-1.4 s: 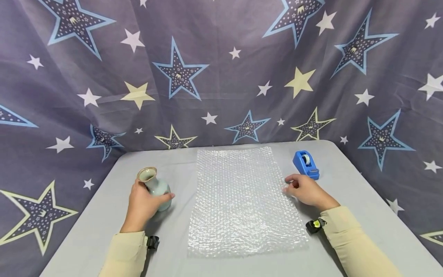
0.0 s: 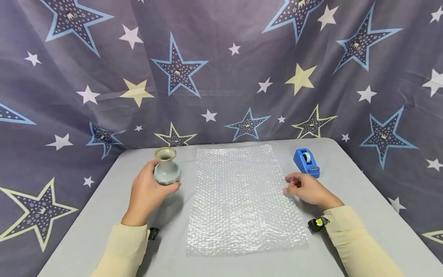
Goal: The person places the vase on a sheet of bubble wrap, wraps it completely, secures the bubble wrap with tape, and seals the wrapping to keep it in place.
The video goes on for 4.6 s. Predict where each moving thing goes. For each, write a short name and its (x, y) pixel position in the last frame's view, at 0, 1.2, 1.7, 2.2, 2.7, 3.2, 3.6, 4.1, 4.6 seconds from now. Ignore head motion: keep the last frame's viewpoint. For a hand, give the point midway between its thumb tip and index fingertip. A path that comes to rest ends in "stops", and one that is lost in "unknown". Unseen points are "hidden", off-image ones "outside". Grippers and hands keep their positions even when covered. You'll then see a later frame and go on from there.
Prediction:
pale green ceramic vase: (167, 168) (218, 170) (239, 186) (251, 202) (260, 216) (263, 227) (264, 229) stops
left hand: (165, 171) (209, 173) (226, 189) (238, 203) (245, 217) (248, 227) (248, 229) (247, 233) (247, 228)

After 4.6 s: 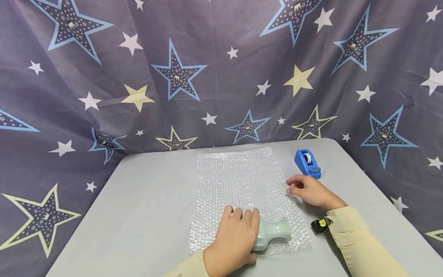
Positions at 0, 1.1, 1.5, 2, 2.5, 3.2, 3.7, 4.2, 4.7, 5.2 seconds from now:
pale green ceramic vase: (267, 232) (265, 231) (265, 231) (259, 232) (257, 232) (254, 230) (254, 229) stops
left hand: (249, 231) (248, 231) (250, 231) (243, 237) (239, 242) (238, 238) (239, 239) (238, 233) (238, 231) (237, 228)
right hand: (280, 186) (280, 185) (273, 200) (264, 244) (259, 242) (256, 239) (254, 235) (256, 235) (255, 233) (251, 235)

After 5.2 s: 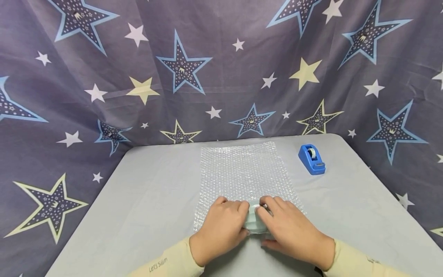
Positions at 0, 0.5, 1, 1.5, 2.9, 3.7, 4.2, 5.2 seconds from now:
pale green ceramic vase: (255, 219) (254, 216) (254, 213) (254, 210) (252, 207) (253, 208) (257, 207) (254, 204)
left hand: (240, 220) (240, 218) (239, 214) (238, 212) (237, 208) (239, 205) (246, 209) (245, 204)
right hand: (254, 227) (253, 219) (252, 215) (252, 212) (250, 209) (250, 208) (249, 207) (245, 201)

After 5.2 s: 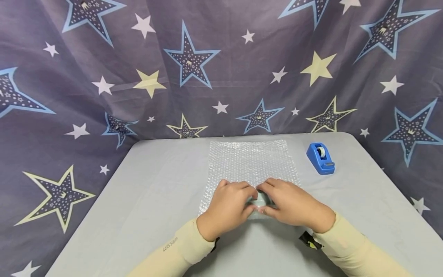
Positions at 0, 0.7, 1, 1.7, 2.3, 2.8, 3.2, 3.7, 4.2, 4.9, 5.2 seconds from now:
left hand: (250, 202) (251, 199) (250, 199) (250, 194) (250, 191) (250, 193) (248, 191) (248, 192) (247, 190) (243, 193) (245, 196)
right hand: (251, 199) (257, 207) (258, 206) (260, 203) (259, 201) (260, 202) (258, 202) (257, 201) (256, 199) stops

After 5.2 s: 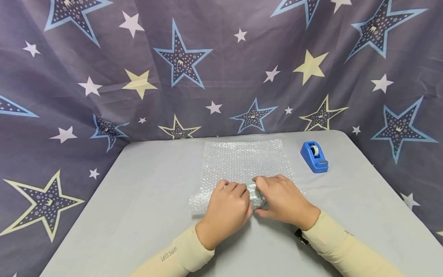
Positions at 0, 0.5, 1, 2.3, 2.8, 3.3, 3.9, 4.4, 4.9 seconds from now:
pale green ceramic vase: (255, 198) (254, 198) (255, 197) (254, 203) stops
left hand: (240, 198) (238, 196) (237, 196) (237, 206) stops
right hand: (250, 198) (250, 198) (251, 197) (253, 205) stops

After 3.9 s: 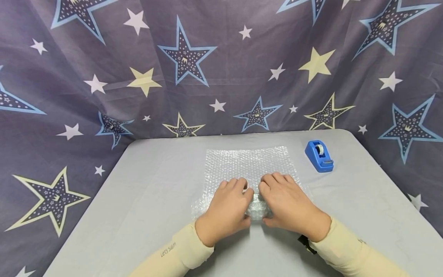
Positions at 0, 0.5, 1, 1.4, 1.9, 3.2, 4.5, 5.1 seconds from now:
left hand: (241, 205) (240, 206) (242, 207) (243, 200) (243, 202) (242, 200) (243, 198) (242, 196)
right hand: (258, 206) (258, 207) (258, 207) (257, 206) (258, 204) (255, 199) stops

